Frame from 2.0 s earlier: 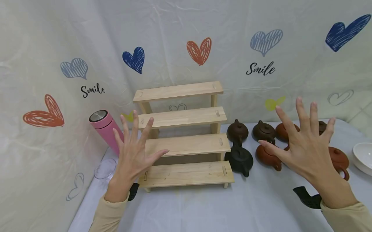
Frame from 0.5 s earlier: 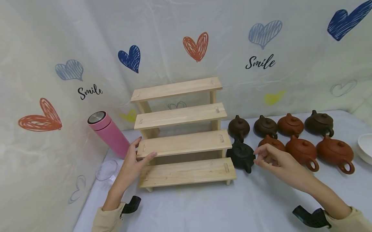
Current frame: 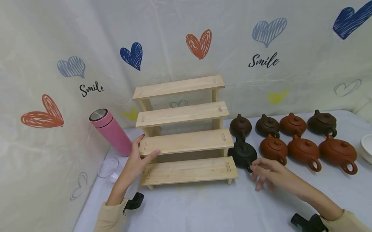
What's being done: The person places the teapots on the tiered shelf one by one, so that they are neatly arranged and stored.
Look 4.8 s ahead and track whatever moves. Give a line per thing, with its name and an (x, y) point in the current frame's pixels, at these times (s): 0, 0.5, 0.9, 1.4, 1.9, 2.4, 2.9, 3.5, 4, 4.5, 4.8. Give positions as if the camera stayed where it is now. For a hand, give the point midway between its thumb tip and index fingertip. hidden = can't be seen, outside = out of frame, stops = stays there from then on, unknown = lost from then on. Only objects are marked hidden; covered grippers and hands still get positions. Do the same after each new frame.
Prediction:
black clay teapot: (244, 155) (243, 154) (243, 154) (244, 156) (253, 147) (248, 108) (190, 89) (157, 80) (158, 82) stops
right hand: (257, 169) (250, 168) (250, 167) (253, 170) (265, 163) (265, 130) (203, 101) (164, 88) (160, 90) (159, 91) (165, 90)

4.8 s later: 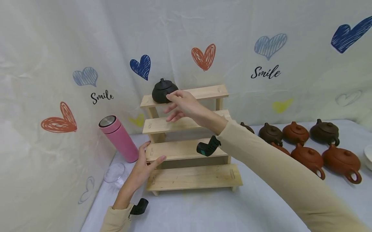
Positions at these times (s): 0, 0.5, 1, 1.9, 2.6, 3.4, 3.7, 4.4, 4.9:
small red clay teapot: (281, 150) (281, 150) (281, 150) (281, 150) (273, 154) (264, 140) (244, 122) (204, 87) (201, 85)
right hand: (172, 98) (222, 125) (273, 146) (296, 166) (286, 168) (283, 157) (265, 136) (215, 93) (209, 91)

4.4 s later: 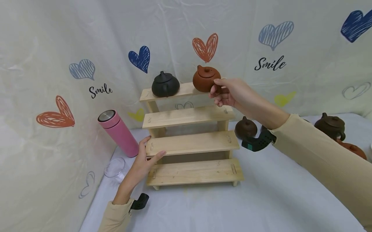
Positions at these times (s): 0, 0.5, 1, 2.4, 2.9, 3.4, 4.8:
medium red clay teapot: (314, 152) (314, 152) (314, 152) (314, 152) (314, 152) (316, 157) (223, 129)
right hand: (218, 86) (211, 84) (210, 82) (315, 149) unknown

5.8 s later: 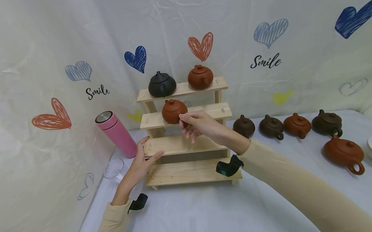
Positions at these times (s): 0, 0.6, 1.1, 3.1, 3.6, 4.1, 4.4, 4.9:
large red clay teapot: (344, 152) (344, 152) (344, 152) (344, 152) (325, 145) (314, 140) (272, 130) (228, 111)
right hand: (185, 123) (171, 125) (179, 124) unknown

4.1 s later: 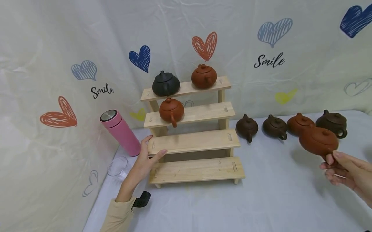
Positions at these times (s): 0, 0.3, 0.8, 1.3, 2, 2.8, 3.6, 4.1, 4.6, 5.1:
large red clay teapot: (319, 140) (275, 130) (231, 111) (218, 105) (214, 104) stops
round brown clay teapot: (246, 127) (246, 127) (246, 127) (246, 127) (246, 127) (246, 127) (246, 126) (248, 127) (260, 130) (232, 148)
right hand: (330, 157) (297, 148) (249, 126) (231, 116) (226, 116) (263, 134) (250, 137) (255, 138) (272, 148) (250, 168)

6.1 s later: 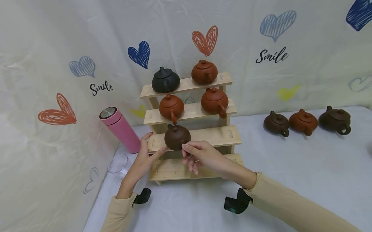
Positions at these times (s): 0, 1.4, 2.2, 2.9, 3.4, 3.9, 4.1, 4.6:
right hand: (188, 153) (175, 157) (242, 154) (300, 137) (293, 132) (285, 132) (285, 132) (290, 133)

